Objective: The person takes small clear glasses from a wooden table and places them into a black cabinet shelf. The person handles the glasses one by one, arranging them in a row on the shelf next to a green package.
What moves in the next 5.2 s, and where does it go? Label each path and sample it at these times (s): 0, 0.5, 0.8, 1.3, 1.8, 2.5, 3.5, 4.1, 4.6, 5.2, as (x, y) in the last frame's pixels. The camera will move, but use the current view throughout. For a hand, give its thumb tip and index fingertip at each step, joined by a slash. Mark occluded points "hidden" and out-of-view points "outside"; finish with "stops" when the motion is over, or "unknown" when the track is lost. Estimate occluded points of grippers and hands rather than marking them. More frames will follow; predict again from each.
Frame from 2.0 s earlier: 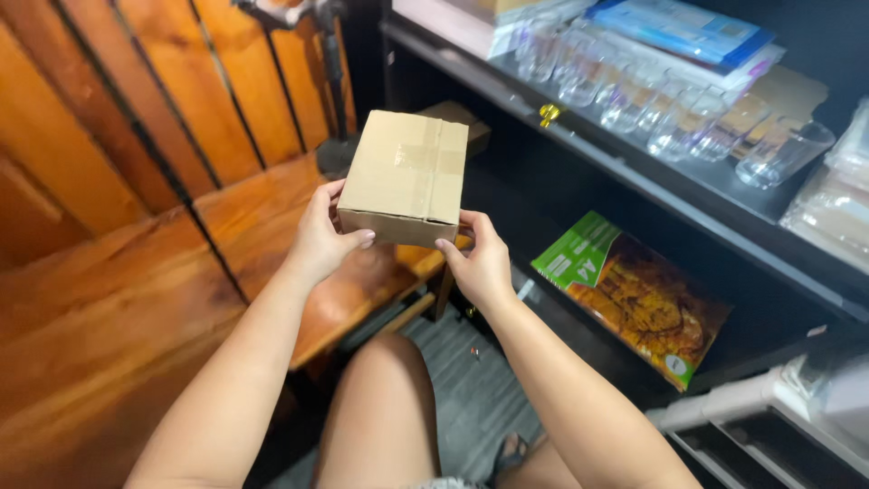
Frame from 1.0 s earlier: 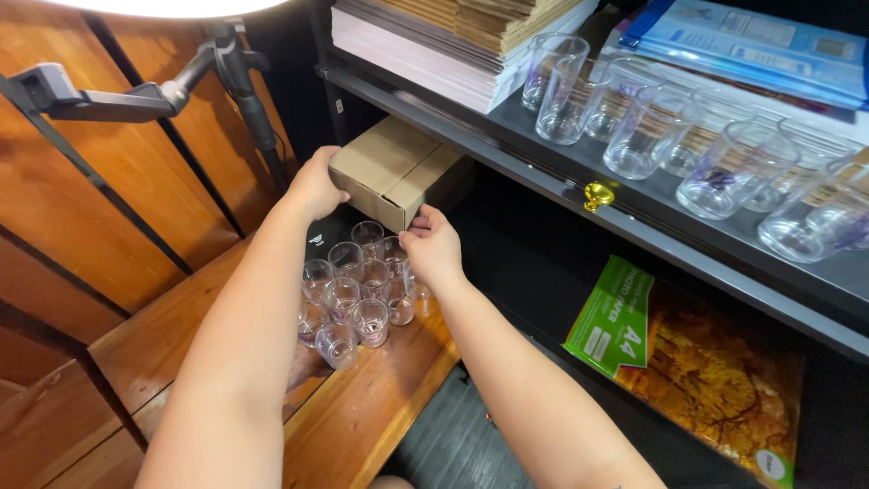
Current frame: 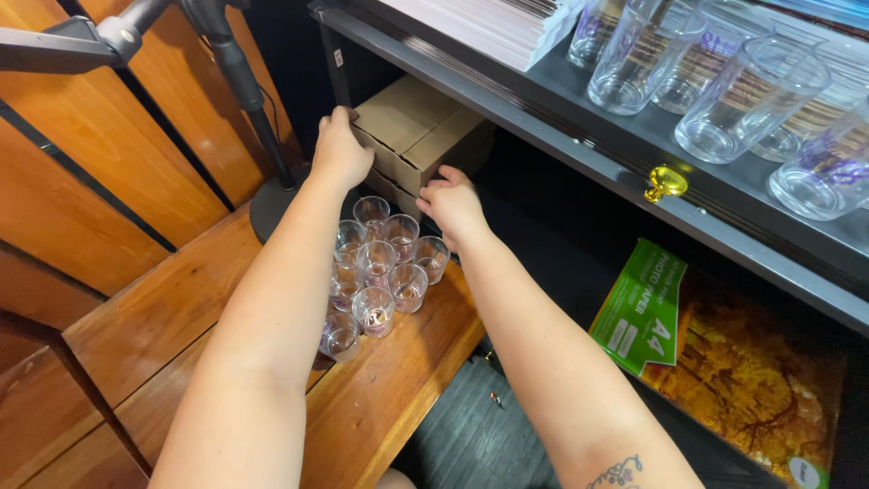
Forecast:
small clear glass: (338, 334) (338, 334) (338, 334) (338, 334) (335, 332) (361, 363) outside outside outside outside
left hand: (368, 150)/(353, 117) (375, 158)/(349, 122) (349, 279)/(324, 242) (319, 355)/(301, 339) (341, 368)/(305, 329) (371, 385)/(332, 361) outside outside outside outside/(647, 443)
right hand: (421, 189)/(444, 170) (432, 186)/(454, 168) (457, 257)/(461, 238) (384, 354)/(388, 334) (341, 369)/(356, 323) (368, 399)/(384, 356) outside outside outside outside/(672, 488)

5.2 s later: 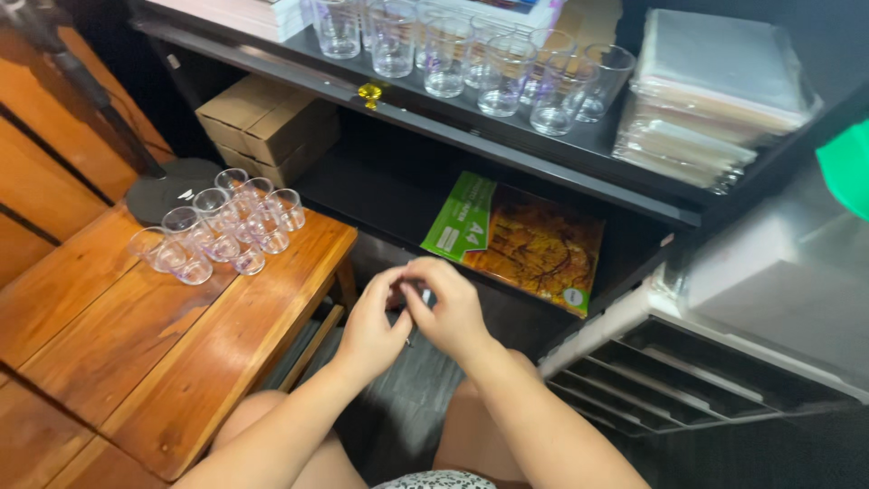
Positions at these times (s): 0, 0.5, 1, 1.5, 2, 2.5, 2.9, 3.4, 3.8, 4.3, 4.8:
small clear glass: (246, 251) (246, 251) (246, 251) (246, 251) (246, 251) (250, 257) (251, 268) (288, 268) (428, 259) (548, 275) (577, 279)
left hand: (410, 308)/(408, 268) (375, 355)/(377, 337) (373, 350)/(374, 345) (369, 357)/(368, 351) (253, 285)/(237, 276) (245, 282)/(213, 259) (250, 284)/(226, 275) (298, 284)/(269, 266) (431, 276)/(409, 253) (552, 293)/(536, 267) (577, 294)/(562, 270)
right hand: (403, 286)/(402, 276) (377, 349)/(365, 341) (377, 355)/(368, 345) (376, 363)/(367, 351) (308, 293)/(313, 274) (259, 283)/(265, 253) (255, 289)/(261, 261) (295, 292)/(301, 266) (426, 283)/(442, 261) (536, 305)/(567, 285) (545, 304)/(588, 290)

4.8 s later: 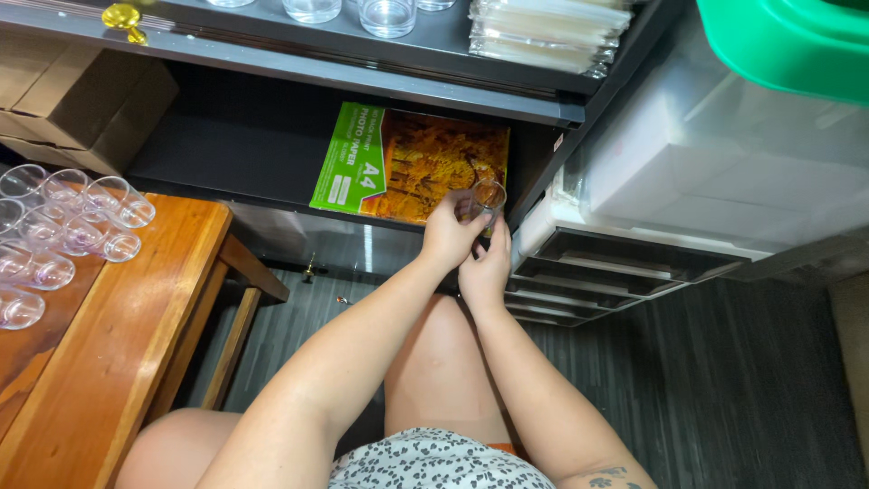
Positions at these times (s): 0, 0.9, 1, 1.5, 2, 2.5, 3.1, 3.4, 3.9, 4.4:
small clear glass: (113, 240) (113, 240) (113, 240) (113, 240) (113, 240) (113, 240) (113, 240) (113, 240) (116, 243) (133, 248)
left hand: (489, 217)/(471, 194) (472, 229)/(451, 207) (463, 231)/(444, 211) (325, 303)/(321, 287) (295, 329)/(292, 324) (294, 334)/(291, 331) (196, 286)/(192, 287) (124, 269)/(109, 270) (127, 272)/(80, 256) (145, 265)/(106, 251)
right hand: (460, 236)/(501, 210) (448, 256)/(484, 222) (442, 257)/(474, 222) (312, 325)/(307, 287) (295, 340)/(288, 322) (296, 341)/(289, 326) (187, 290)/(181, 284) (138, 272)/(144, 237) (127, 271)/(127, 223) (143, 268)/(144, 232)

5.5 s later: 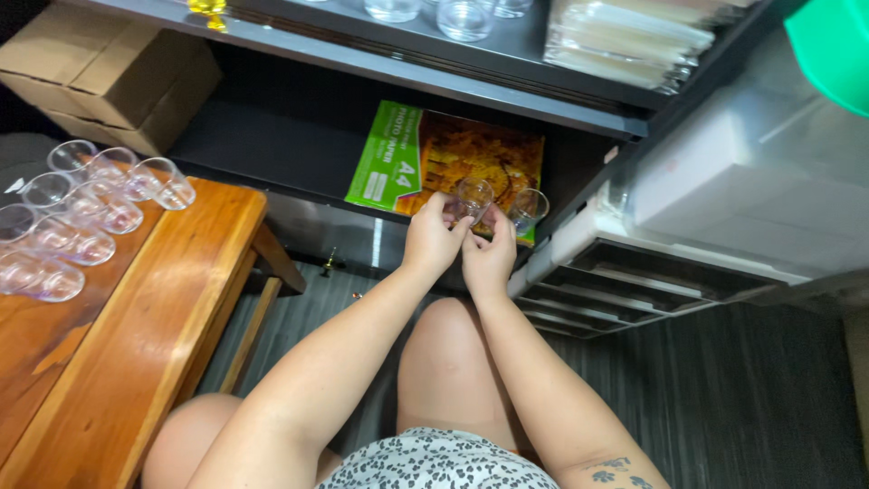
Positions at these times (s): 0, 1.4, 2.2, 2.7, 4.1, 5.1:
small clear glass: (470, 201) (492, 197) stops
left hand: (471, 221)/(458, 202) (491, 218)/(477, 204) (429, 226)/(435, 209) (295, 278)/(309, 258) (313, 335)/(303, 328) (290, 371)/(279, 383)
right hand: (465, 224)/(489, 205) (477, 238)/(504, 212) (441, 233)/(435, 226) (300, 278)/(286, 276) (286, 334)/(285, 328) (291, 367)/(288, 350)

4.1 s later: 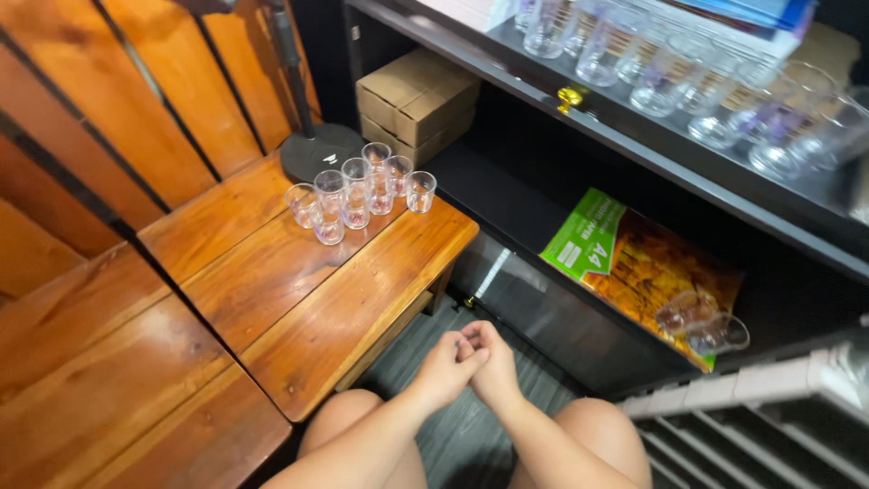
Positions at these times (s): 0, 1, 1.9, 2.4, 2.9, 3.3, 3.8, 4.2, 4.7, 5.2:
small clear glass: (327, 221) (327, 221) (327, 221) (320, 218) (322, 225) (389, 231) (560, 258) (622, 278) (640, 284) (647, 288)
left hand: (485, 354)/(471, 344) (475, 374)/(453, 380) (308, 235)/(296, 225) (318, 236)/(303, 217) (331, 238)/(309, 226) (396, 249)/(374, 233) (566, 276)/(549, 254) (612, 290)/(607, 272) (635, 300)/(623, 277) (643, 300)/(629, 279)
right hand: (462, 343)/(462, 338) (451, 373)/(453, 357) (338, 254)/(348, 232) (323, 246)/(334, 216) (333, 245)/(339, 220) (394, 257)/(408, 228) (554, 282)/(577, 263) (601, 302)/(630, 283) (620, 298)/(654, 294) (618, 303)/(649, 295)

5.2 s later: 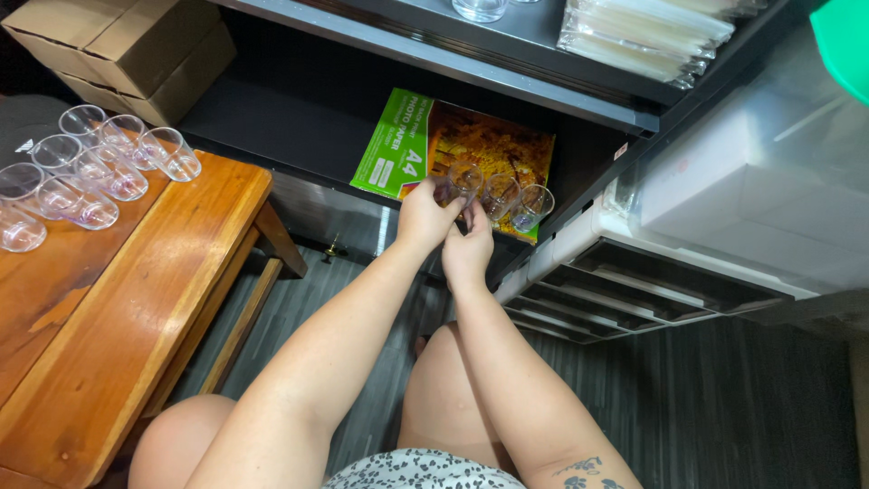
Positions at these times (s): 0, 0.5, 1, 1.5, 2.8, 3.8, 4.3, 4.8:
left hand: (463, 201)/(449, 183) (465, 199)/(449, 182) (424, 215)/(415, 200) (315, 277)/(316, 264) (283, 292)/(292, 286) (289, 292)/(291, 277) (228, 206)/(223, 195) (192, 180)/(154, 162)
right hand: (443, 212)/(472, 194) (449, 219)/(475, 197) (417, 221)/(426, 211) (310, 280)/(311, 268) (284, 283)/(302, 286) (284, 279)/(306, 283) (213, 204)/(230, 208) (192, 185)/(206, 138)

